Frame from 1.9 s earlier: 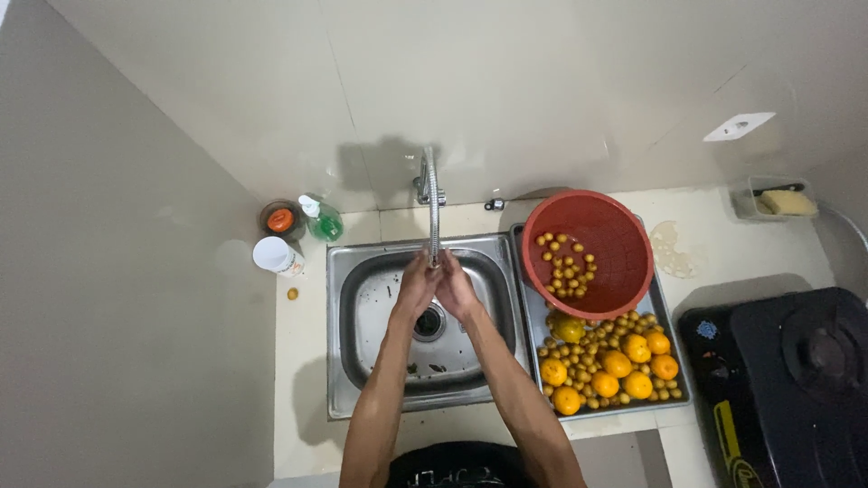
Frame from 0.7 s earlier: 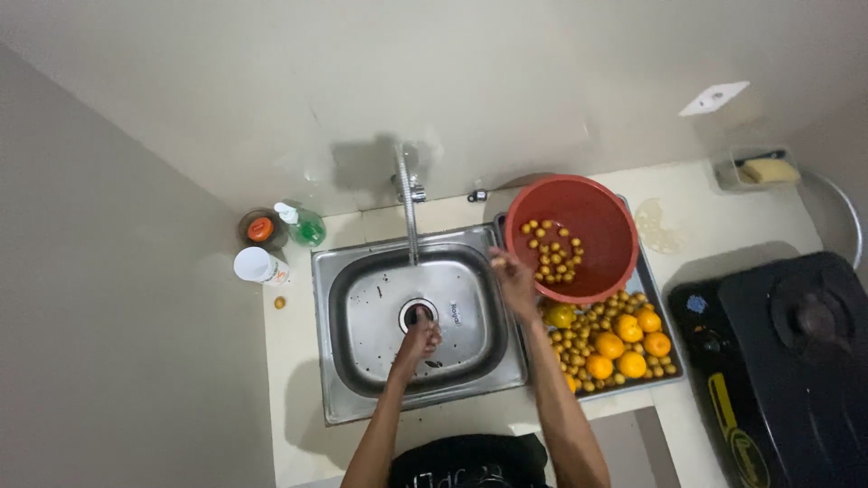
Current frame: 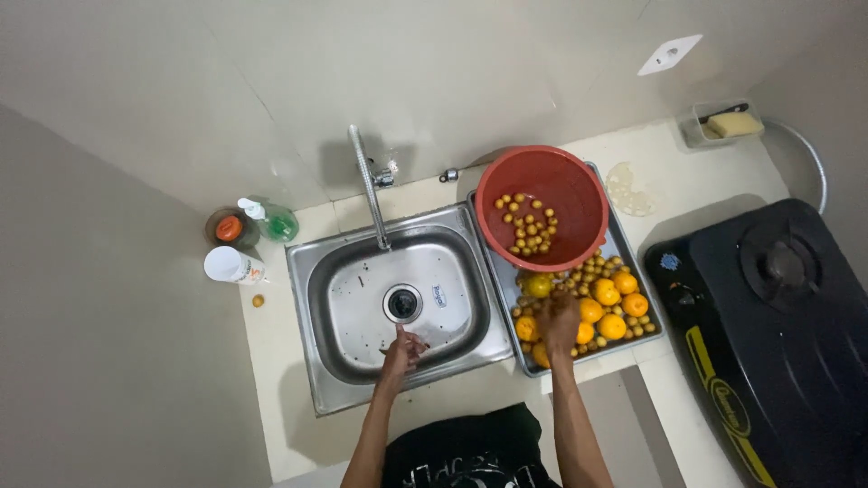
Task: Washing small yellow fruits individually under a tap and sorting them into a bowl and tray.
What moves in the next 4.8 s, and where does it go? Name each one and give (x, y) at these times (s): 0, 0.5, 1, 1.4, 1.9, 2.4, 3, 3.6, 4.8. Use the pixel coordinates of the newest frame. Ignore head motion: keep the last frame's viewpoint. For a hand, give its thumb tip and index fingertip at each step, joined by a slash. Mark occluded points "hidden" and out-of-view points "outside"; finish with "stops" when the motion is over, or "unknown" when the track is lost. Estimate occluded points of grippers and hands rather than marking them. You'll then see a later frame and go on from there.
small yellow fruit: hidden hidden hidden (509, 306) (386, 251) (382, 249) (391, 252) stops
left hand: (394, 324)/(419, 343) (400, 338)/(424, 359) (398, 348)/(417, 368) (390, 352)/(413, 367) (379, 343)/(402, 354) (376, 336)/(397, 341) (381, 240)/(392, 232) (375, 234)/(383, 248) (382, 240)/(395, 242)
right hand: (546, 301)/(551, 295) (516, 286)/(546, 271) (550, 309)/(547, 290) (511, 308)/(504, 302) (383, 255)/(381, 246) (386, 239)/(370, 242) (393, 235)/(384, 241) (427, 247)/(408, 248) (419, 266)/(403, 266)

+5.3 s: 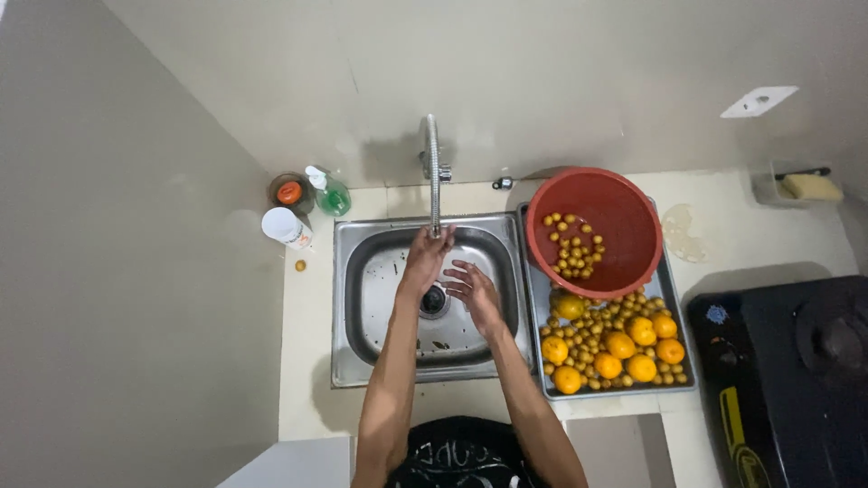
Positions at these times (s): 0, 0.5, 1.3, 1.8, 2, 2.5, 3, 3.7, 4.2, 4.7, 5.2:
left hand: (447, 233)/(441, 231) (430, 225)/(438, 235) (431, 225)/(433, 235) (430, 222)/(436, 237) (444, 230)/(445, 226) (441, 223)/(440, 223) (442, 228)/(440, 233) (433, 222)/(446, 224) (437, 223)/(441, 226) (435, 224)/(436, 235) (441, 230)/(442, 234)

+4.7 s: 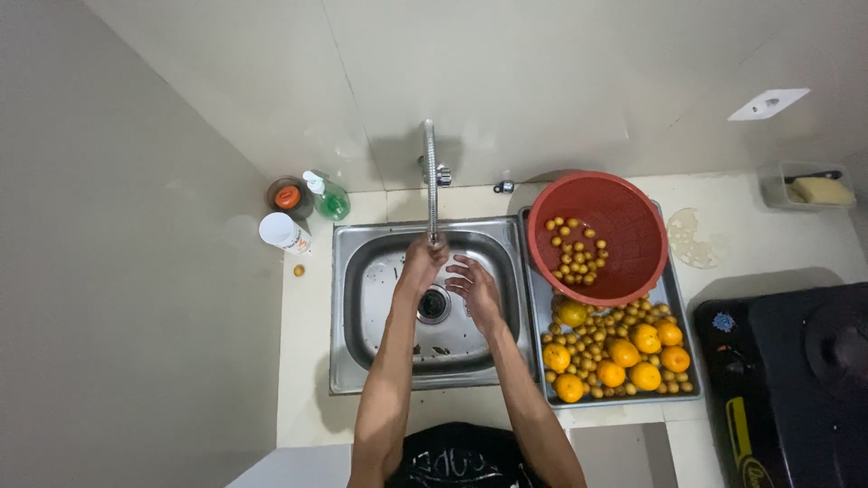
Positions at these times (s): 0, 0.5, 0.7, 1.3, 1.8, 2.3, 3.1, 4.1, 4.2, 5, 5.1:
left hand: (435, 228)/(436, 240) (441, 234)/(442, 238) (443, 230)/(448, 238) (425, 232)/(429, 246) (417, 232)/(433, 251) (411, 256)/(433, 261) (420, 261)/(450, 274) (462, 304)/(468, 310) (465, 310)/(469, 315) (501, 330)/(501, 332) (497, 329)/(498, 330)
right hand: (471, 260)/(454, 256) (470, 260)/(453, 256) (469, 259)/(452, 255) (451, 238)/(441, 223) (427, 236)/(418, 240) (435, 231)/(440, 249) (442, 244)/(440, 241) (570, 243)/(585, 222) (599, 251)/(605, 241) (591, 333)/(590, 326) (588, 326)/(589, 320)

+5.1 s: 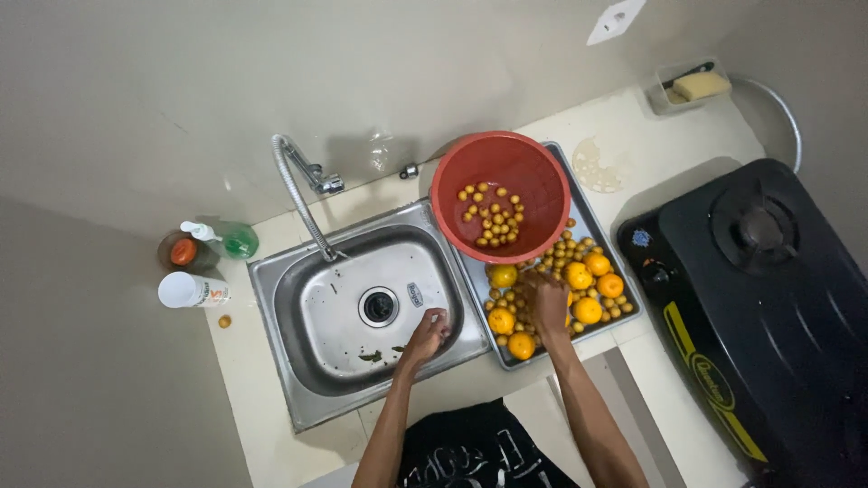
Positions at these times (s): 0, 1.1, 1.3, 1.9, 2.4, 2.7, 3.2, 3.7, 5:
left hand: (442, 313)/(445, 313) (348, 310)/(363, 305) (352, 306)/(367, 301) (353, 307)/(369, 302) (354, 306)/(371, 302) (353, 305)/(370, 302) (353, 309)/(370, 305) (352, 309)/(370, 305) (331, 249)/(336, 236)
right hand: (523, 283)/(523, 277) (333, 249)/(334, 251) (338, 243)/(339, 248) (344, 232)/(345, 249) (344, 247)/(346, 255) (338, 245)/(341, 252) (342, 242)/(345, 252) (340, 242)/(343, 253) (364, 243)/(363, 244)

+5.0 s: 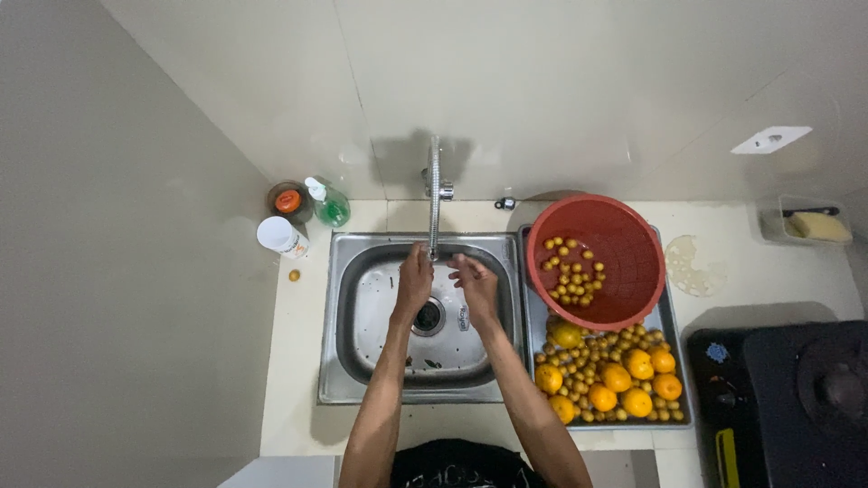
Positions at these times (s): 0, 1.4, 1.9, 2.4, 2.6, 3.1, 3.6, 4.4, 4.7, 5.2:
small yellow fruit: (426, 259) (439, 255) (440, 253) (442, 251) (438, 256) (443, 248) (433, 257) stops
left hand: (422, 249)/(428, 239) (444, 253)/(446, 252) (447, 254)/(444, 247) (443, 251)/(446, 245) (437, 244)/(439, 252) (439, 251)/(443, 244) (437, 249)/(434, 250) (438, 241)/(441, 254) (429, 237)/(433, 257) (434, 240)/(442, 247)
right hand: (458, 255)/(453, 256) (484, 275)/(462, 280) (474, 272)/(450, 280) (476, 274)/(453, 282) (474, 274)/(452, 283) (477, 274)/(455, 281) stops

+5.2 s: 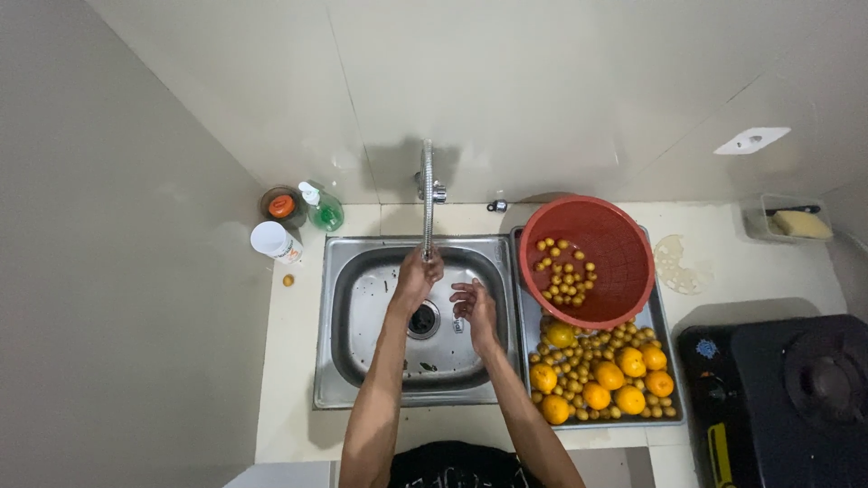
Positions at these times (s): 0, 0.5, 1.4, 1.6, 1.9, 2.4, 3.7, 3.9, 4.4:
small yellow fruit: (431, 262) (429, 264) (508, 271) (570, 270) hidden hidden hidden hidden hidden
left hand: (428, 244)/(436, 250) (423, 245)/(426, 256) (466, 308)/(440, 278) (479, 324)/(456, 294) (508, 342)/(489, 305) (515, 363)/(494, 322) (442, 312)/(435, 297) (426, 305)/(419, 293) (420, 295)/(416, 284)
right hand: (475, 279)/(453, 286) (470, 275)/(447, 283) (501, 276)/(511, 268) (564, 274)/(571, 262) (609, 288)/(607, 275) (569, 365)/(577, 350) (443, 263)/(438, 256) (427, 246)/(423, 251) (426, 250)/(430, 256)

